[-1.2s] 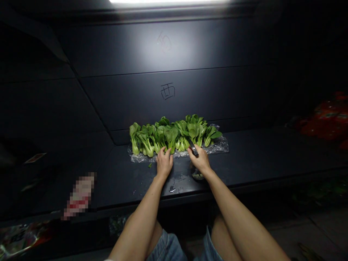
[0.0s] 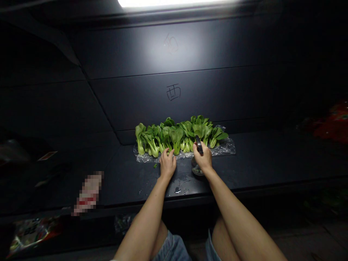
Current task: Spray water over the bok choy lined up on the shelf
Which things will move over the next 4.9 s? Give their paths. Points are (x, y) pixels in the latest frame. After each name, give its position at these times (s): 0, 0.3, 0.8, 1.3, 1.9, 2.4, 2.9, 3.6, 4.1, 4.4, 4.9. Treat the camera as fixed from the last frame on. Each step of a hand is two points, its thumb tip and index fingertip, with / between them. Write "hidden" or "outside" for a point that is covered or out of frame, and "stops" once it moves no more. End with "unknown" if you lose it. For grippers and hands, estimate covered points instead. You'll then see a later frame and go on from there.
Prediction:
clear spray bottle with black nozzle: (199, 157) (192, 160) (181, 162) (179, 162) (172, 163) (169, 161) (167, 161) (161, 163) (158, 164) (159, 164) (163, 164)
left hand: (173, 156)/(174, 150) (172, 157)/(173, 150) (164, 157)/(164, 151) (161, 158)/(161, 151) (158, 158)/(158, 151) (155, 159)/(155, 152) (152, 158)/(151, 152) (145, 160)/(145, 154) (144, 161)/(143, 155) (143, 161)/(143, 155) (146, 160)/(145, 153)
right hand: (195, 145)/(193, 145) (185, 148)/(184, 149) (174, 153)/(173, 151) (171, 153)/(171, 151) (163, 154)/(164, 154) (160, 154)/(160, 153) (158, 154)/(158, 151) (151, 159)/(150, 155) (147, 160)/(147, 156) (150, 160)/(149, 157) (155, 159)/(154, 157)

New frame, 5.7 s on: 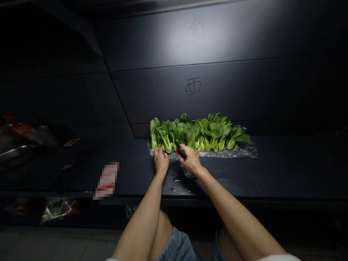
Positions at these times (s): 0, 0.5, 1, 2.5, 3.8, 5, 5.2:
clear spray bottle with black nozzle: (185, 160) (191, 159) (198, 158) (210, 157) (212, 157) (214, 157) (215, 157)
left hand: (164, 153)/(164, 146) (169, 153)/(169, 146) (171, 153)/(170, 146) (189, 154)/(191, 148) (190, 154)/(192, 148) (188, 155)/(190, 149) (187, 155)/(190, 149)
right hand: (176, 151)/(176, 151) (182, 150)/(182, 150) (191, 148)/(190, 149) (204, 145)/(202, 146) (205, 145)/(203, 146) (208, 144)/(207, 145) (210, 145)/(209, 147)

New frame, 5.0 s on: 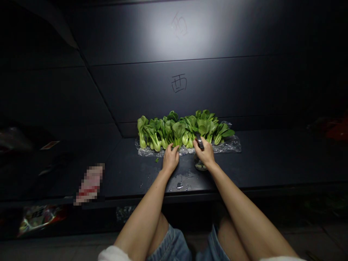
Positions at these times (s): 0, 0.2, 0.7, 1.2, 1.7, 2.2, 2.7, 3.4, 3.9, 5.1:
clear spray bottle with black nozzle: (201, 153) (202, 153) (208, 154) (213, 154) (214, 153) (208, 153) (201, 153) (192, 155) (187, 156) (177, 157)
left hand: (176, 152)/(179, 146) (176, 152)/(178, 146) (177, 152)/(178, 146) (176, 152)/(177, 145) (175, 152)/(177, 145) (174, 151)/(176, 145) (174, 151)/(176, 145) (173, 152)/(175, 145) (171, 151)/(172, 145) (160, 151)/(161, 144)
right hand: (195, 141)/(194, 142) (196, 141)/(196, 143) (202, 141)/(201, 142) (209, 140)/(207, 142) (210, 140)/(209, 142) (203, 140)/(202, 141) (196, 141)/(195, 142) (183, 145)/(183, 145) (178, 145)/(178, 145) (169, 149)/(169, 147)

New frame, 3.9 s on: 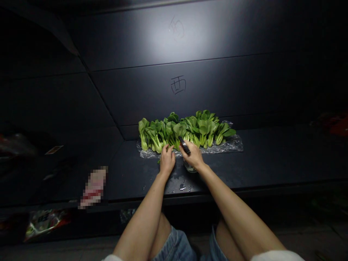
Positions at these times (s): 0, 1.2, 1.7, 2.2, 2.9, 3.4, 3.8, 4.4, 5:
clear spray bottle with black nozzle: (189, 157) (179, 158) (180, 158) (180, 158) (172, 161) (165, 161) (165, 161) (179, 160) (191, 158)
left hand: (172, 152)/(173, 146) (161, 153)/(163, 146) (159, 152)/(157, 150) (155, 153)/(156, 148) (144, 154)/(146, 150) (142, 155)/(144, 151) (143, 155)/(144, 151) (153, 151)/(153, 147) (161, 150)/(161, 145)
right hand: (180, 146)/(180, 146) (170, 151)/(170, 148) (171, 150)/(170, 149) (170, 152)/(169, 151) (161, 157)/(160, 154) (155, 157)/(154, 153) (154, 157)/(154, 154) (169, 153)/(169, 153) (182, 148)/(182, 150)

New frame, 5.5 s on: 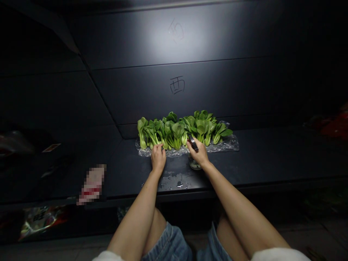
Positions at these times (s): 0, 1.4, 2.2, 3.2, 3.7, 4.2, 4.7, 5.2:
clear spray bottle with black nozzle: (195, 152) (200, 149) (205, 148) (209, 149) (210, 149) (211, 150) (209, 151) (203, 153)
right hand: (187, 142)/(187, 143) (196, 137)/(195, 140) (201, 137)/(200, 138) (204, 137)/(203, 139) (205, 138)/(204, 141) (207, 138)/(206, 140) (203, 140)/(202, 141) (196, 141)/(196, 144)

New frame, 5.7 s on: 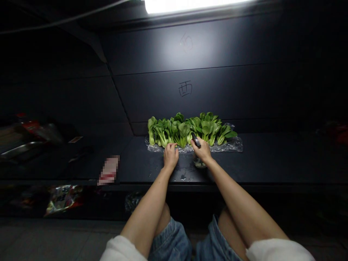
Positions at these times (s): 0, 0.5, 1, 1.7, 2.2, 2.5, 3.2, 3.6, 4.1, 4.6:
clear spray bottle with black nozzle: (198, 151) (194, 153) (194, 150) (195, 152) (190, 153) (185, 154) (189, 153) (183, 154) (178, 155) (176, 154)
left hand: (176, 149)/(177, 145) (176, 148)/(177, 144) (179, 148)/(180, 144) (175, 150)/(177, 146) (171, 150)/(172, 146) (171, 150)/(172, 146) (169, 150)/(170, 146) (167, 150)/(168, 146) (163, 151)/(164, 147) (164, 152)/(165, 148)
right hand: (192, 140)/(192, 144) (188, 142)/(187, 143) (189, 139)/(189, 141) (191, 142)/(190, 141) (184, 143)/(185, 146) (177, 145)/(178, 147) (183, 143)/(184, 147) (175, 146)/(175, 144) (169, 147)/(170, 146) (167, 149)/(167, 147)

